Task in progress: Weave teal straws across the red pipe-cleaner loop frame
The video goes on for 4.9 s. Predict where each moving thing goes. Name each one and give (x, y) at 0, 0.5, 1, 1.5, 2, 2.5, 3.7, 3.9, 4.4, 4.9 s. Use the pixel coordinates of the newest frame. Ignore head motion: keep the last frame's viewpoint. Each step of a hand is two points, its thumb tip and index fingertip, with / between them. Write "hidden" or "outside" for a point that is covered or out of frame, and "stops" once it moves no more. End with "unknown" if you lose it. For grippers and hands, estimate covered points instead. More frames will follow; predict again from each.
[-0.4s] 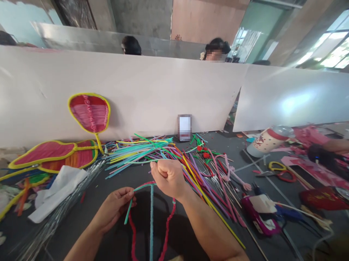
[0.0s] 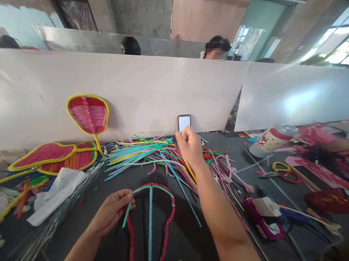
red pipe-cleaner loop frame with teal spine and strand: (151, 221) (151, 213) stops
right hand: (178, 134)/(184, 141) (199, 132)/(193, 123) (195, 133)/(188, 123) (193, 135)/(185, 126) (194, 136)/(186, 129) (191, 134)/(185, 130) (192, 128)/(185, 122) (193, 128)/(186, 121) (199, 129)/(196, 129) (176, 129)/(181, 136)

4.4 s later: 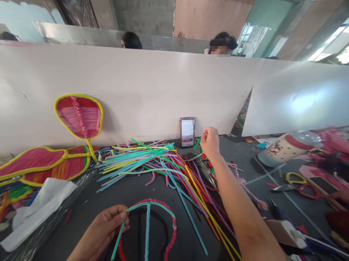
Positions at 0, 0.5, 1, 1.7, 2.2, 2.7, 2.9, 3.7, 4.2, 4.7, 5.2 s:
red pipe-cleaner loop frame with teal spine and strand: (147, 236) (147, 239) (147, 243) (140, 253) (141, 253) (141, 252) (141, 252) (141, 252) (141, 252) (140, 253) outside
left hand: (130, 213)/(127, 217) (130, 214)/(129, 217) (128, 214)/(128, 215) (118, 225)/(123, 211) (121, 226)/(123, 211) (121, 225)/(123, 211) (122, 224)/(124, 210) (122, 223)/(126, 208) (123, 224)/(126, 209) (123, 223)/(126, 208) (124, 225)/(125, 222)
right hand: (205, 135)/(202, 134) (179, 137)/(185, 147) (125, 195)/(126, 196) (108, 230)/(108, 231) (108, 230)/(111, 232) (109, 229)/(112, 231) (110, 228)/(112, 230) (110, 229)/(113, 231) (111, 229)/(113, 230) (110, 230)/(113, 233) (114, 243)/(117, 244)

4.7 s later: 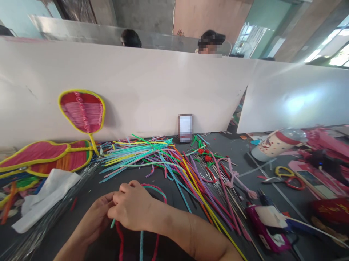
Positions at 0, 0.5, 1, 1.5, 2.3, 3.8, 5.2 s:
red pipe-cleaner loop frame with teal spine and strand: (142, 233) (143, 247) outside (149, 259) (146, 242) (149, 250) (144, 255)
left hand: (126, 207)/(128, 195) (127, 208)/(128, 206) (129, 218)/(133, 212) (134, 211)/(138, 204) (127, 207)/(130, 200) (129, 210)/(134, 204) (125, 211)/(130, 211)
right hand: (114, 213)/(117, 216) (118, 223)/(121, 224) (121, 242)/(124, 240) (125, 226)/(124, 228) (137, 201)/(135, 190) (146, 201)/(140, 199) (145, 201)/(143, 204)

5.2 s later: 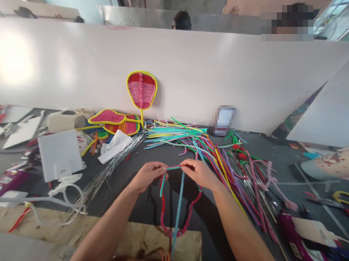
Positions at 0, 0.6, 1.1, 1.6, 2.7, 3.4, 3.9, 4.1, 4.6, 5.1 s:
left hand: (168, 168)/(169, 170) (167, 168)/(170, 170) (174, 168)/(177, 172) stops
right hand: (182, 167)/(179, 169) (182, 168)/(178, 171) (182, 169)/(177, 171) (184, 170)/(180, 173) (178, 173)/(177, 171) stops

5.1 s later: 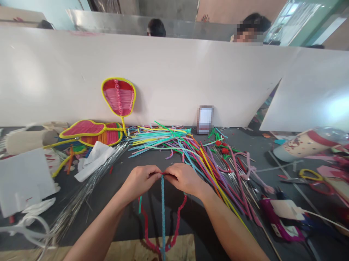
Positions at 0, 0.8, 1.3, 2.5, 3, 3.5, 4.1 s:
red pipe-cleaner loop frame with teal spine and strand: (163, 212) (164, 212) (165, 210) (171, 217) (166, 214) (165, 216) (165, 217)
left hand: (159, 174)/(163, 176) (161, 175)/(164, 174) (159, 175)/(160, 172) (153, 191)/(154, 192) (151, 188)/(150, 191) (151, 188)/(151, 191) (150, 184)/(149, 189)
right hand: (165, 177)/(163, 176) (165, 177)/(164, 176) (166, 175)/(165, 174) (177, 178)/(175, 179) (181, 178)/(178, 174) (148, 205)/(144, 205) (152, 205)/(147, 208)

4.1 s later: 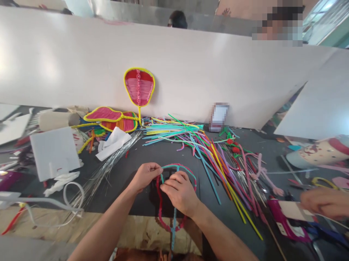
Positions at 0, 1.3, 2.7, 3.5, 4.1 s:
red pipe-cleaner loop frame with teal spine and strand: (176, 199) (180, 200) (182, 211) (177, 218) (174, 214)
left hand: (164, 168)/(162, 174) (167, 170)/(165, 172) (174, 179)/(175, 173) (176, 181)/(177, 183) (171, 177)/(173, 179)
right hand: (165, 187)/(160, 188) (171, 187)/(167, 185) (190, 176)/(187, 175) (182, 184)/(179, 184) (188, 180)/(183, 180)

